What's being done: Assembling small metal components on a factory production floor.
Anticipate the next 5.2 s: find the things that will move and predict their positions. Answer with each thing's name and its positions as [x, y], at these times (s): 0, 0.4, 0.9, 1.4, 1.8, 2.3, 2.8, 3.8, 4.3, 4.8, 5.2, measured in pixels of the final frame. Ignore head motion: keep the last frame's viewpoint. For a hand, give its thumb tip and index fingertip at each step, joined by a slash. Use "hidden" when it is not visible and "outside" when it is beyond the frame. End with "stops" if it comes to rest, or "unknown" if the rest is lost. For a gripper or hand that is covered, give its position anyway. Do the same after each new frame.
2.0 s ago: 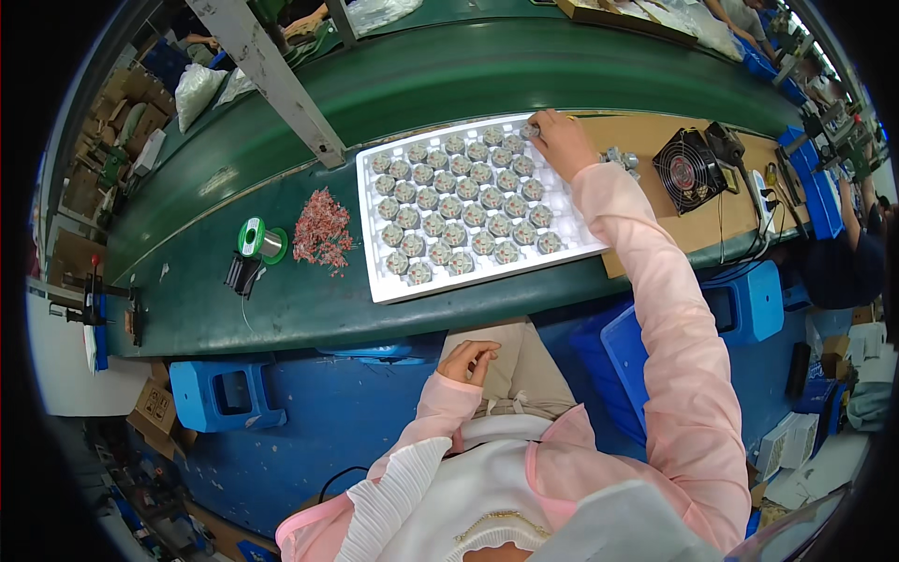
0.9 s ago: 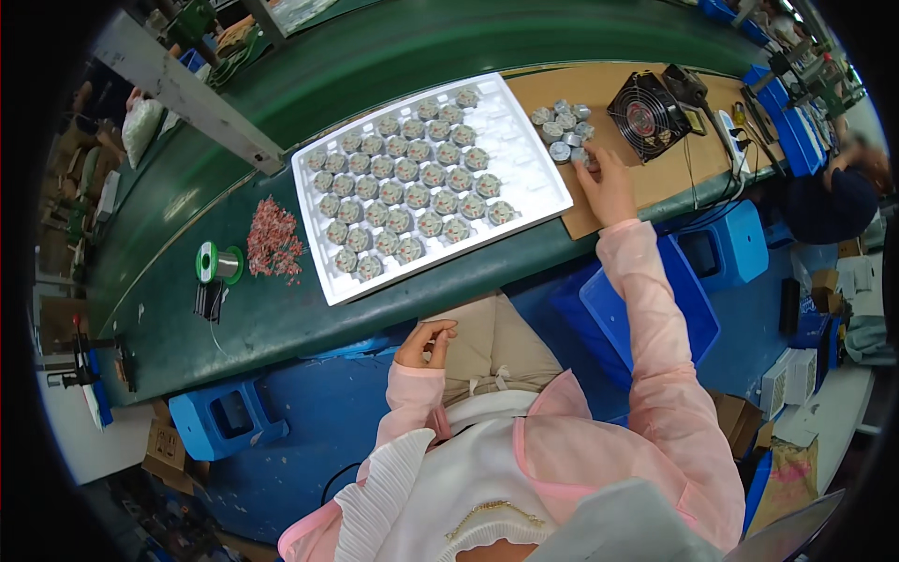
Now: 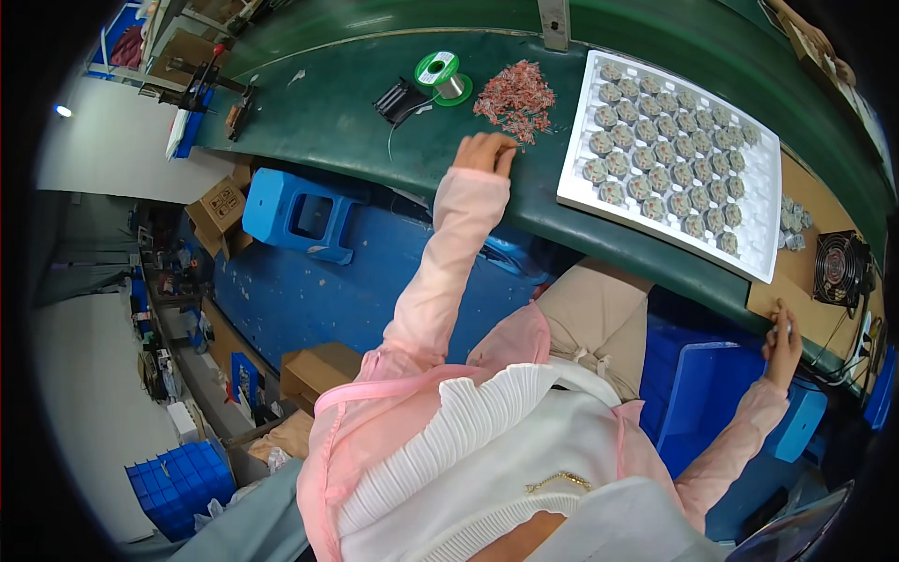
small round metal motor: [784, 326] [664, 327] [609, 300] [614, 301] [616, 308] [605, 301] [595, 303] [595, 300] stops
left hand: [504, 158]/[508, 151] [506, 157]/[501, 155] [502, 162]/[498, 160] [579, 294]/[587, 289] [591, 302]/[596, 295] [585, 293]/[589, 287] [587, 290]/[588, 286] [587, 290]/[589, 285] [591, 293]/[592, 289] stops
right hand: [781, 310]/[778, 298] [662, 342]/[671, 305] [601, 318]/[603, 283] [606, 307]/[604, 288] [602, 310]/[603, 306] [598, 313]/[602, 296] [588, 316]/[599, 288] [587, 316]/[595, 292] [599, 305]/[599, 289] [604, 299]/[602, 290] [605, 299]/[603, 289]

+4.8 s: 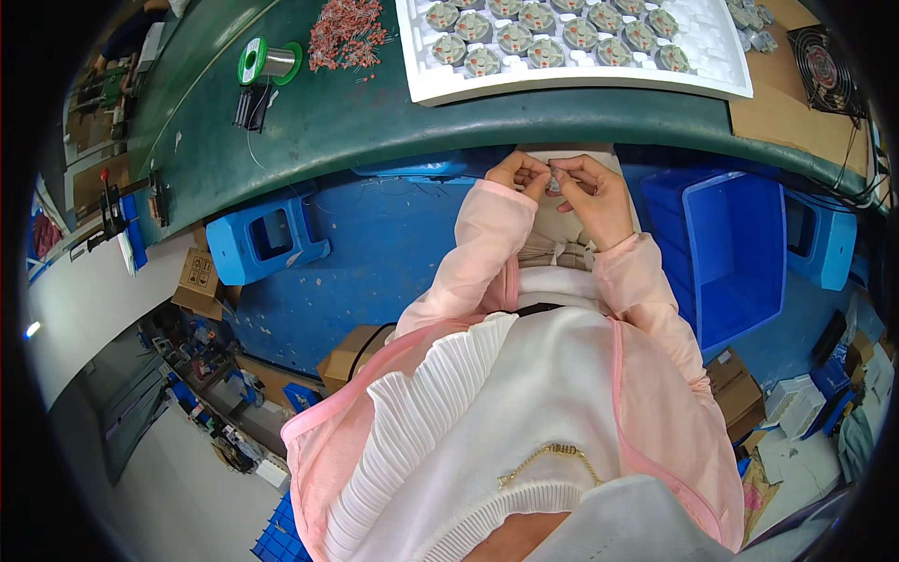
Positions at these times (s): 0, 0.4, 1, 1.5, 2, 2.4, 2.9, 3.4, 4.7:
small round metal motor: [553, 183] [555, 179] [560, 181] [599, 185] outside outside outside outside hidden
small round metal motor: hidden hidden hidden hidden [773, 41] [773, 41] [767, 43] [763, 66] [569, 177]
left hand: [545, 182]/[544, 177] [545, 180]/[544, 176] [549, 187]/[557, 179] [541, 176]/[550, 159] [556, 182]/[567, 172] [547, 185]/[557, 175] [551, 178]/[563, 168] [512, 173]/[524, 160] [536, 182]/[535, 173]
right hand: [557, 180]/[552, 171] [559, 179]/[553, 168] [566, 176]/[555, 168] [601, 199]/[594, 167] outside outside [761, 60]/[767, 38] [766, 82]/[777, 67] [564, 184]/[558, 166]

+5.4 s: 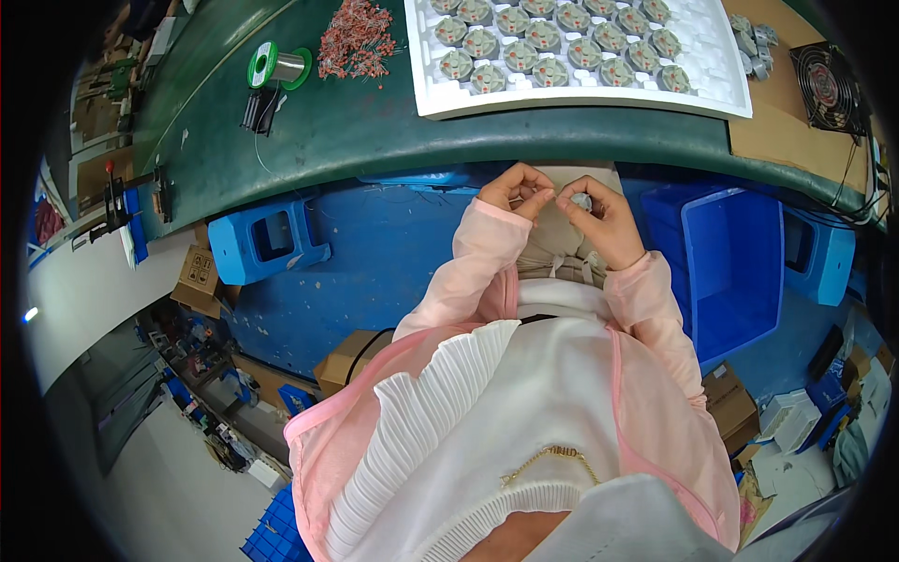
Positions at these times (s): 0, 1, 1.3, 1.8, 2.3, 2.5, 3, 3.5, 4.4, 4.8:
small round metal motor: [580, 202] [560, 197] [558, 196] [562, 197] [562, 195] stops
right hand: [565, 210]/[562, 199] [553, 215]/[559, 189] [558, 205]/[559, 187] [565, 195]/[562, 188] stops

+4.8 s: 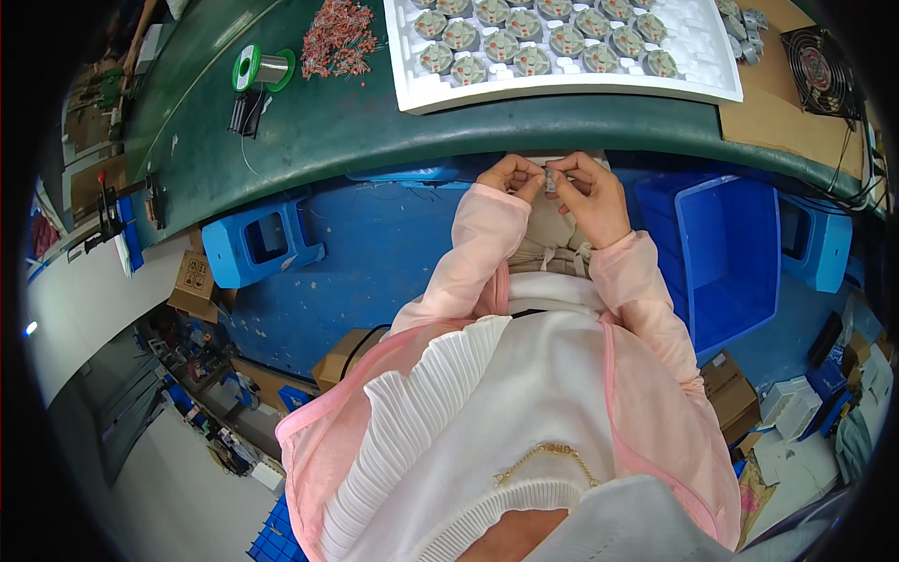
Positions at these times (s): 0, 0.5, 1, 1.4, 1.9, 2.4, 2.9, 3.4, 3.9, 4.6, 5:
small round metal motor: [549, 180] [555, 186] [584, 181] [705, 47] outside stops
small round metal motor: hidden hidden hidden hidden hidden [741, 39] [762, 58] [778, 133] [657, 166] [560, 176] [561, 188]
left hand: [538, 185]/[539, 179] [542, 191]/[547, 184] [548, 185]/[555, 171] [551, 189]/[562, 180] [547, 191]/[558, 183] [550, 190]/[559, 183] [540, 193]/[549, 186] [485, 159]/[496, 149] [361, 88]/[358, 91] [511, 195]/[519, 182] [530, 192]/[531, 172]
right hand: [554, 180]/[551, 173] [561, 181]/[552, 174] [588, 190]/[580, 175] [693, 72]/[697, 38] outside [746, 50]/[749, 47] [756, 69]/[768, 55] [780, 140]/[778, 116] [660, 187]/[653, 145] [548, 186]/[542, 174] [545, 198]/[543, 189]

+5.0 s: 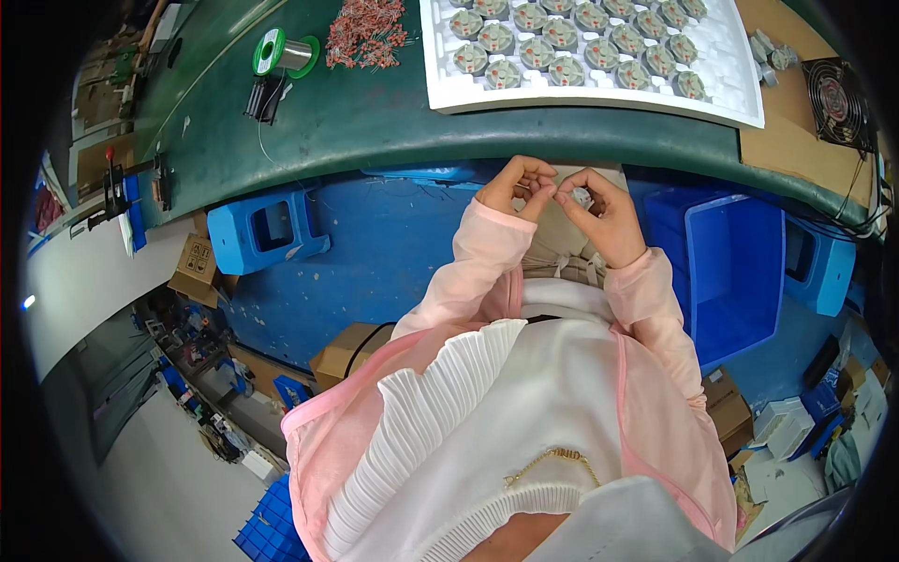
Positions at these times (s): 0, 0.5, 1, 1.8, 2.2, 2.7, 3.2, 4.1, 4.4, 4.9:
small round metal motor: [580, 197] [575, 185] [561, 196] [564, 195] [568, 198] [569, 192] [572, 195] [736, 54] [705, 33] [703, 36]
left hand: [549, 198]/[552, 179] [545, 188]/[545, 177] [549, 188]/[548, 181] [552, 189]/[552, 184] [559, 198]/[559, 194] [557, 192]/[557, 185] [558, 199]/[565, 194] [569, 199]/[579, 187] [562, 199]/[572, 188] [557, 200]/[567, 189]
right hand: [563, 205]/[562, 196] [569, 203]/[567, 177] [556, 215]/[558, 188] [566, 200]/[563, 183] [571, 194]/[566, 186] [572, 190]/[567, 180] [577, 190]/[565, 180] [718, 74]/[723, 43] [697, 49]/[696, 26] [750, 45]/[751, 25]

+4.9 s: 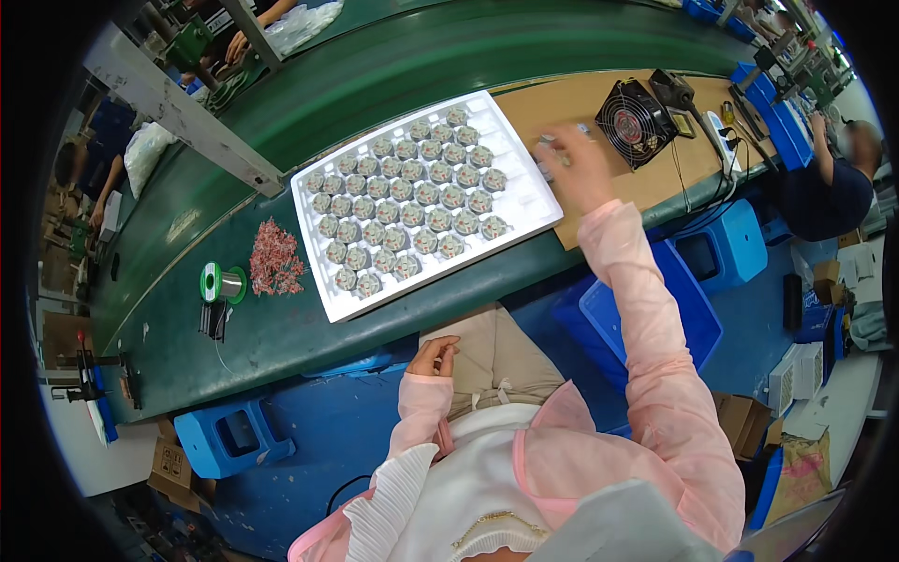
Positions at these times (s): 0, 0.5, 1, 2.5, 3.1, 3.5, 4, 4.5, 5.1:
small round metal motor: [582, 129] [581, 137] [594, 179] [451, 347] [453, 350] [460, 345] [443, 348] stops
left hand: [452, 354]/[457, 343] [453, 355]/[459, 343] [449, 354]/[455, 343] [305, 319]/[302, 316] [433, 353]/[431, 346] [438, 355]/[436, 348] stops
right hand: [542, 151]/[537, 133] [574, 144]/[577, 140] [590, 191]/[595, 168] [461, 359]/[448, 335] [448, 358]/[445, 355] [456, 357]/[451, 351] [452, 364]/[445, 341] stops

